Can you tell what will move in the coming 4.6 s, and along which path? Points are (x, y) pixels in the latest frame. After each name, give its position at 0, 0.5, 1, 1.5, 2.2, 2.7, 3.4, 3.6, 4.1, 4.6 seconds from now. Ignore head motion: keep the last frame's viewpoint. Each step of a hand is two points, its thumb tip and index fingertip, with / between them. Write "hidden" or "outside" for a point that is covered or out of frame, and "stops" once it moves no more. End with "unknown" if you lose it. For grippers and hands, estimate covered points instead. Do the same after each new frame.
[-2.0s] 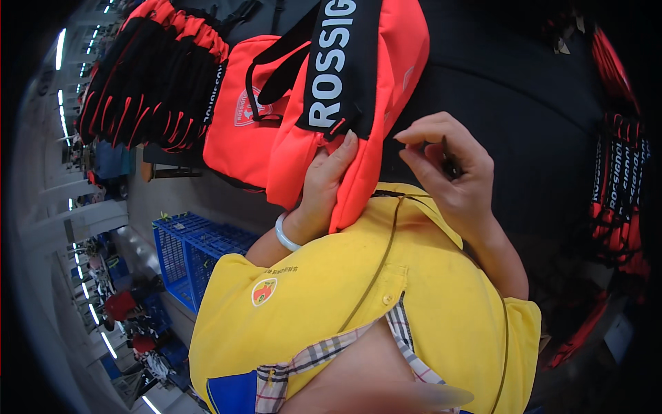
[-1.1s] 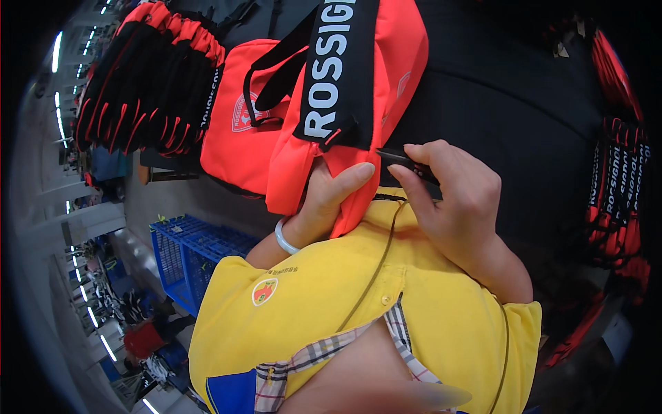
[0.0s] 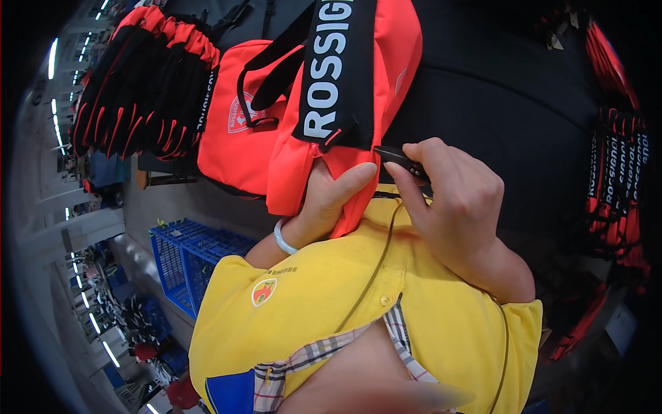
red and black Rossignol backpack: (343, 98) (347, 103) (351, 104) (342, 96) (312, 112) (303, 106) (298, 106) stops
black thread snips: (405, 162) (409, 163) (418, 163) (436, 134) (427, 176) (368, 158) (353, 160) (359, 163) (356, 166) (352, 169)
left hand: (369, 168)/(362, 133) (377, 168)/(368, 134) (384, 170)/(374, 137) (336, 137)/(368, 152) (322, 151)/(338, 163) (322, 146)/(336, 137) (320, 142)/(336, 146) (318, 145)/(335, 144) (319, 148)/(335, 141) (319, 145)/(335, 165)
right hand: (400, 167)/(422, 167) (405, 167)/(427, 171) (417, 164)/(436, 161) (427, 144)/(433, 119) (428, 195)/(424, 183) (379, 168)/(372, 170) (364, 170)/(356, 172) (372, 175)/(361, 175) (371, 175)/(360, 177) (361, 183)/(355, 183)

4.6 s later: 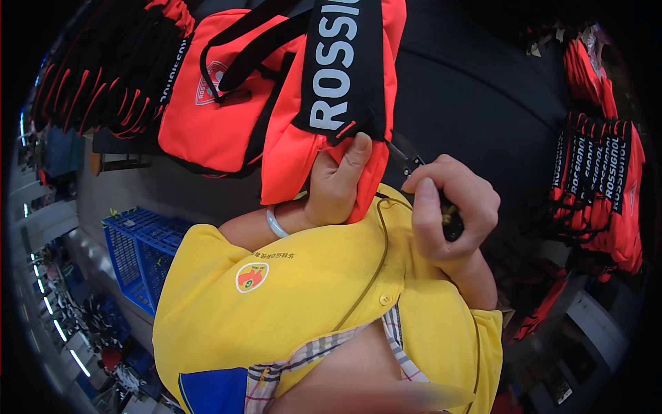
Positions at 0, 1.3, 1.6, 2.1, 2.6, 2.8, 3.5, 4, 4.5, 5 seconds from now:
red and black Rossignol backpack: (336, 89) (350, 83) (350, 86) (349, 87) (348, 91) (348, 89) (364, 96) (383, 49) (401, 65) (406, 101)
black thread snips: (415, 169) (434, 159) (427, 165) (437, 169) (433, 172) (443, 175) (490, 204) hidden hidden hidden
left hand: (359, 134)/(372, 157) (374, 127)/(382, 147) (372, 129)/(382, 148) (362, 139)/(377, 134) (368, 135)/(383, 157) (362, 140)/(376, 141) (365, 140)/(382, 148) (365, 21)/(402, 39) (361, 76)/(368, 63) (360, 137)/(374, 133)
right hand: (422, 184)/(418, 184) (452, 172)/(438, 173) (439, 183)/(432, 184) (452, 183)/(438, 185) (443, 185)/(440, 189) (457, 189)/(443, 191) (497, 221)/(487, 220) (480, 215)/(486, 203) (420, 188)/(422, 182) (462, 166)/(443, 157)

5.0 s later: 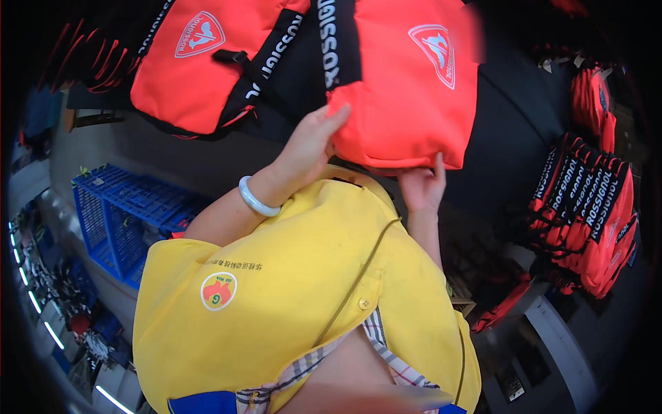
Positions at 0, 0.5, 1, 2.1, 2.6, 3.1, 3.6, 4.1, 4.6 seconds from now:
red and black Rossignol backpack: (398, 75) (384, 91) (390, 94) (406, 84) (473, 64) (493, 19) outside outside outside
left hand: (340, 103)/(357, 101) (292, 98)/(316, 100) (312, 125)/(340, 116) (223, 80)/(243, 66) (334, 38)/(333, 29) outside outside unknown
right hand: (446, 153)/(427, 140) (446, 171)/(433, 158) (452, 168)/(438, 153) (510, 150)/(500, 132) (570, 159)/(564, 118) (572, 115)/(570, 114) (593, 117)/(590, 108) (588, 80)/(579, 63) (588, 67)/(575, 52)

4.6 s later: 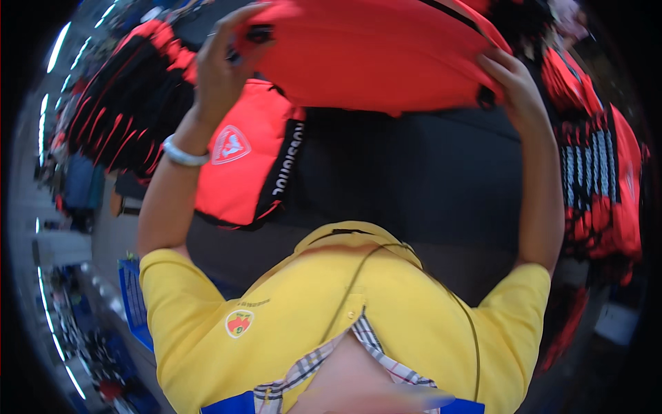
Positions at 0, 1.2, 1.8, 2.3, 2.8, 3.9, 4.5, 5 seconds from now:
red and black Rossignol backpack: (367, 54) (370, 84) (379, 76) (376, 67) (371, 64) (348, 178) (361, 177) (360, 176)
left hand: (273, 40)/(263, 6) (300, 52)/(304, 67) (298, 107)/(302, 59) (259, 33)/(262, 30) (259, 15)/(262, 9) (267, 188)/(274, 193) (286, 177)/(275, 165) (391, 211)/(400, 182)
right hand: (482, 55)/(473, 53) (506, 88)/(498, 86) (500, 86)/(497, 82) (483, 107)/(491, 79) (480, 82)/(480, 66) (428, 206)/(407, 201) (419, 223)/(420, 230) (421, 216)/(416, 218)

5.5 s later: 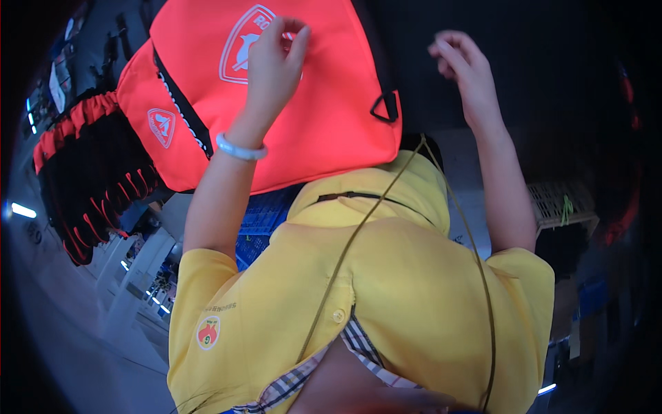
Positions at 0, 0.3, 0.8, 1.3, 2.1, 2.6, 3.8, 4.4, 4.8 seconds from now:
red and black Rossignol backpack: (290, 98) (289, 97) (246, 110) (178, 176) (223, 212) (229, 216) (232, 163) (162, 247) (183, 246)
left hand: (311, 33)/(306, 24) outside (191, 74)/(174, 95) (168, 272)/(167, 289) (158, 250)/(143, 254) (165, 254)/(147, 242) (238, 233)/(212, 187) (167, 226)/(233, 169) (143, 233)/(164, 205)
right hand: (441, 35)/(434, 46) outside (354, 157)/(364, 154) (203, 230)/(207, 222) (236, 212)/(233, 202) (203, 205)/(219, 211) (384, 129)/(356, 43) (232, 210)/(188, 184) (144, 132)/(124, 105)

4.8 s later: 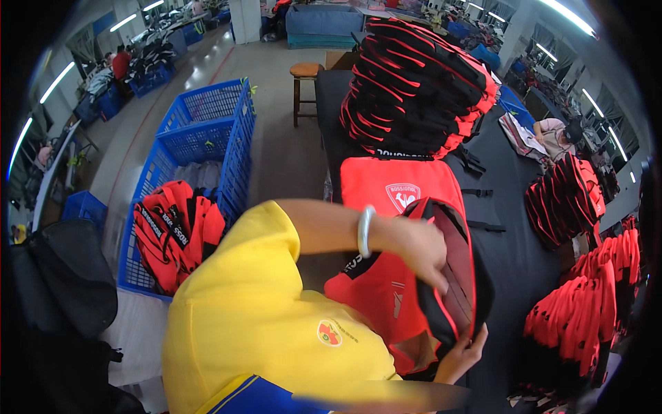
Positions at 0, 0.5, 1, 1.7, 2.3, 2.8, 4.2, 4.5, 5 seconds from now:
red and black Rossignol backpack: (409, 290) (427, 308) (438, 328) (443, 321) (436, 334) (449, 319) (403, 331) (417, 324) (416, 322)
left hand: (446, 290)/(423, 273) (497, 284)/(502, 266) (518, 292)/(501, 277) (503, 269)/(499, 276) (478, 330)/(462, 334) (457, 230)/(448, 239) (380, 291)/(381, 277) (397, 277)/(413, 260) (423, 252)/(441, 234)
right hand: (470, 329)/(481, 319) (514, 353)/(525, 332) (543, 361)/(531, 374) (546, 339)/(543, 334) (506, 345)/(497, 347) (482, 371)/(474, 375) (392, 384)/(397, 379) (402, 379)/(406, 375) (398, 369)/(408, 367)

